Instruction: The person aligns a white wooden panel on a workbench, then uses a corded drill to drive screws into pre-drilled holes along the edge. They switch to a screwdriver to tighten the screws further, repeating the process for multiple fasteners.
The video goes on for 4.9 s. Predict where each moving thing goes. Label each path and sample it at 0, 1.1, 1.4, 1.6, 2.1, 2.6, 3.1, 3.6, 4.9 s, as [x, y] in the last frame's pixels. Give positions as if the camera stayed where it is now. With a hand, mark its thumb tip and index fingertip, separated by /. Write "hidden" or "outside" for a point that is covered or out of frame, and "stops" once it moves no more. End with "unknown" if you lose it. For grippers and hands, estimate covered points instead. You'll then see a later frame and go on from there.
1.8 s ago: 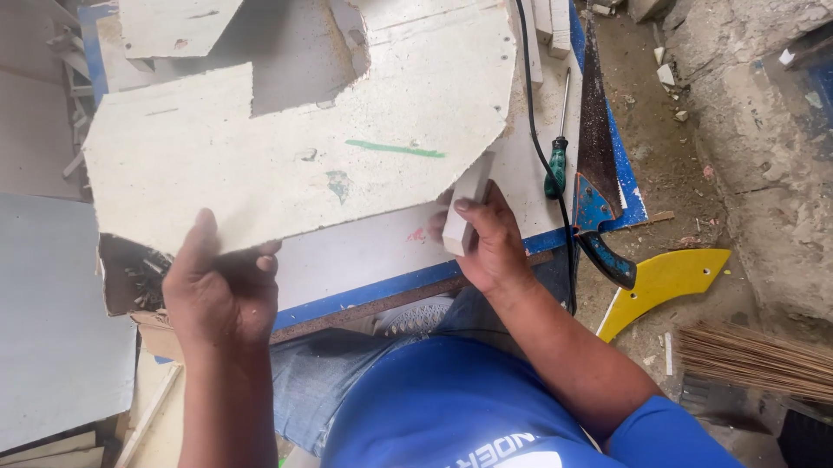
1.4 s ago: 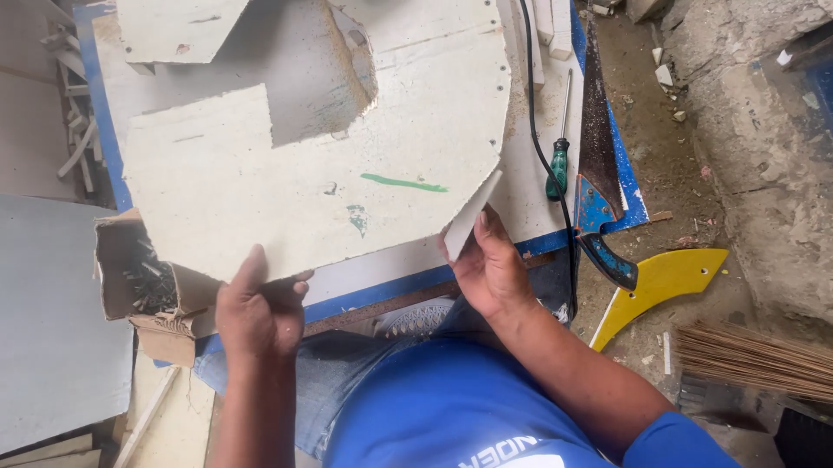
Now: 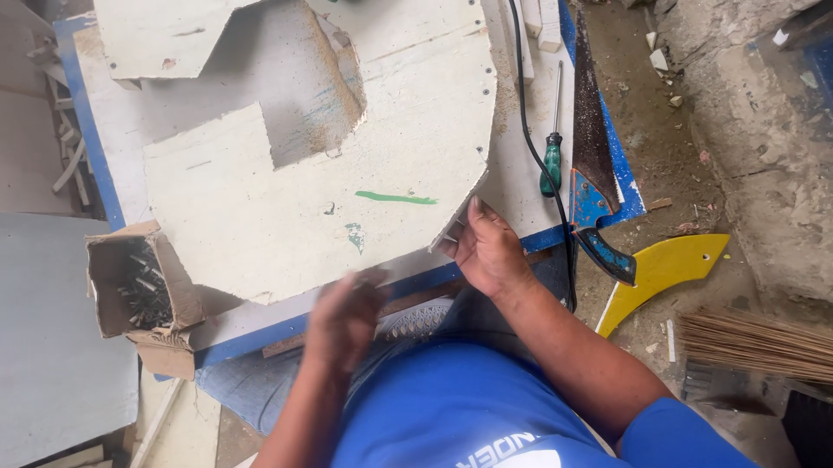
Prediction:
small white wooden block: [456, 218] [452, 227] [450, 227] [451, 226] [452, 228] [467, 213] [465, 245] [458, 229] [453, 217]
left hand: [352, 266]/[377, 268] [417, 230]/[450, 259] [408, 229]/[450, 256] [407, 226]/[448, 249] [414, 232]/[445, 252] [406, 226]/[442, 246] [396, 223]/[447, 236] [407, 218]/[430, 232] [451, 247]/[442, 250]
right hand: [472, 199]/[454, 191] [454, 199]/[449, 198] [478, 190]/[463, 191] [479, 189]/[463, 188] [474, 189]/[465, 183] [489, 191]/[483, 185] [459, 273]/[478, 238] [460, 239]/[454, 222] [480, 172]/[458, 174]

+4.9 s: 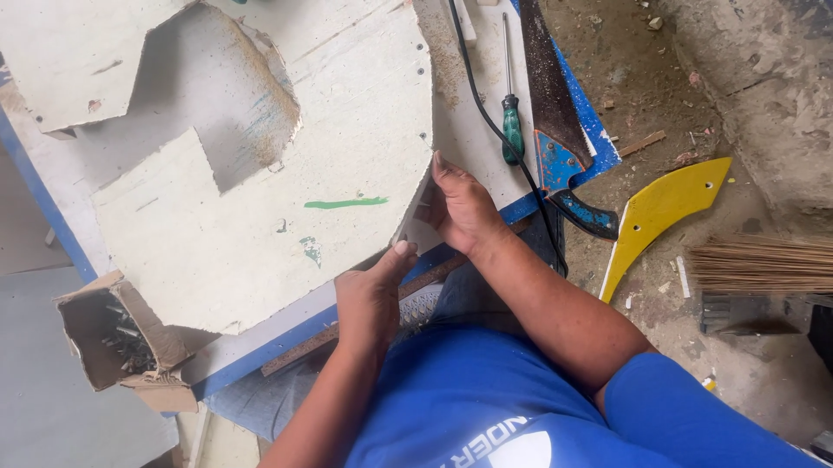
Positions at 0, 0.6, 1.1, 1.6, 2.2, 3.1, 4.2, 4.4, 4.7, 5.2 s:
white C-shaped wooden panel: [298, 177] [296, 177] [297, 179] [298, 178] [297, 177] [300, 176] [299, 173] [296, 171] [277, 155] [260, 152]
small white wooden block: [414, 208] [409, 208] [412, 205] [412, 205] [411, 203] [409, 205] [411, 201] [407, 200] [392, 184] [395, 154]
left hand: [412, 243]/[409, 244] [385, 241]/[399, 242] [396, 244]/[403, 245] [410, 239]/[403, 242] [400, 240]/[401, 242] [391, 238]/[401, 246] [371, 228]/[394, 232] [371, 229]/[392, 232] [412, 240]/[398, 221] [347, 211]/[353, 150]
right hand: [435, 154]/[413, 160] [430, 161]/[412, 156] [433, 158]/[413, 154] [432, 156]/[412, 151] [432, 164]/[413, 158] [426, 162]/[411, 154] [424, 160]/[416, 154] [425, 152]/[409, 147] [418, 121]/[394, 123] [418, 106]/[388, 114]

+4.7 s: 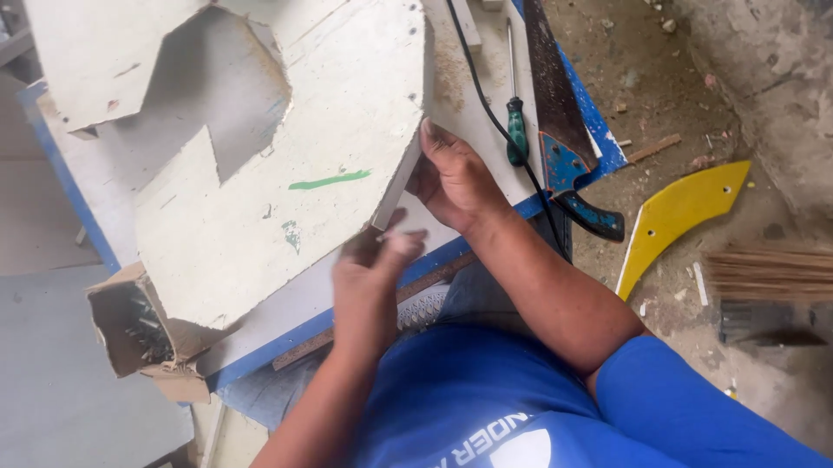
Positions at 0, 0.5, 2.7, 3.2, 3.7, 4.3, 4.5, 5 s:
white C-shaped wooden panel: [289, 153] [273, 150] hidden [7, 271] [202, 147] [308, 185] [319, 185] [333, 176]
small white wooden block: [397, 182] [400, 153] hidden hidden [354, 99] hidden hidden hidden
left hand: [415, 234]/[403, 218] [353, 206]/[358, 148] [174, 169]/[169, 169] [244, 112]/[240, 113] [295, 134]/[293, 133] [409, 228]/[402, 221] [411, 230]/[406, 225] [358, 251]/[336, 235]

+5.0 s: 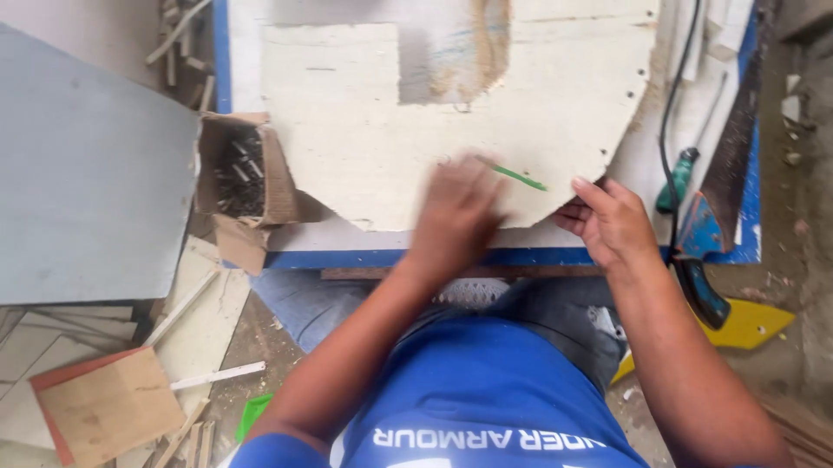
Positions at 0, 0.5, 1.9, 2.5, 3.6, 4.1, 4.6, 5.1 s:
cardboard box of screws: [245, 179] [243, 184] [249, 208] stops
left hand: [500, 210]/[490, 185] [203, 202]/[202, 202] [534, 219]/[541, 207] [548, 209]/[574, 183] [546, 210]/[578, 173] [547, 209]/[579, 173] [502, 234]/[578, 179] [506, 232]/[580, 178]
right hand: [572, 179]/[573, 177] [574, 179]/[576, 182] [574, 181]/[592, 179] [585, 178]/[588, 175] [592, 187]/[595, 175] [588, 185]/[592, 173] [582, 199]/[589, 175] [568, 207]/[595, 173]

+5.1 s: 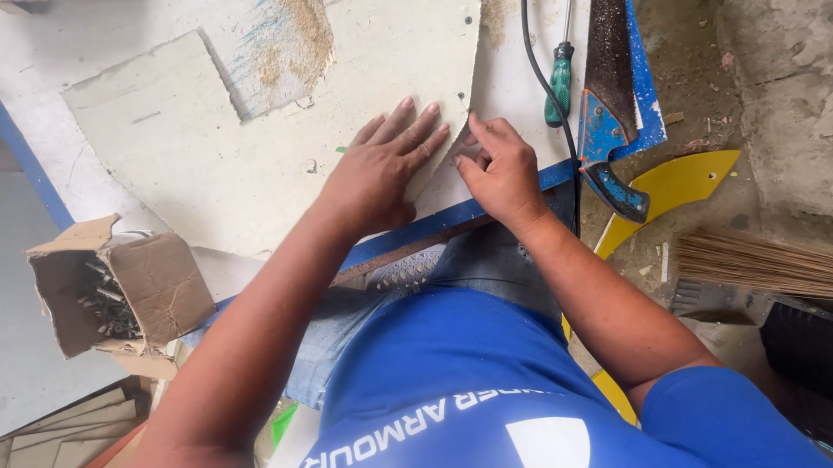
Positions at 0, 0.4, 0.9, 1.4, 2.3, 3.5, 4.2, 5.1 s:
left hand: [401, 209]/[451, 126] [408, 203]/[446, 145] [410, 199]/[435, 159] [413, 201]/[427, 164] [405, 196]/[425, 165] [404, 190]/[422, 162] stops

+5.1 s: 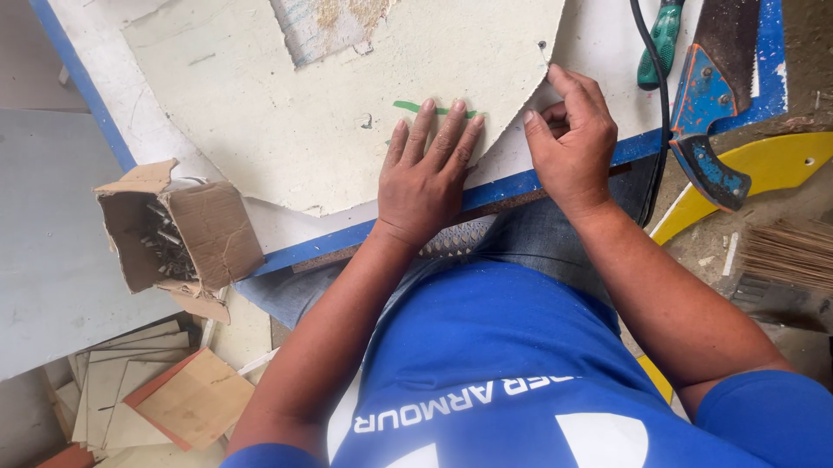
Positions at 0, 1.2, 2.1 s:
right hand: [531, 114]/[549, 69] [535, 109]/[549, 69] [520, 88]/[548, 74]

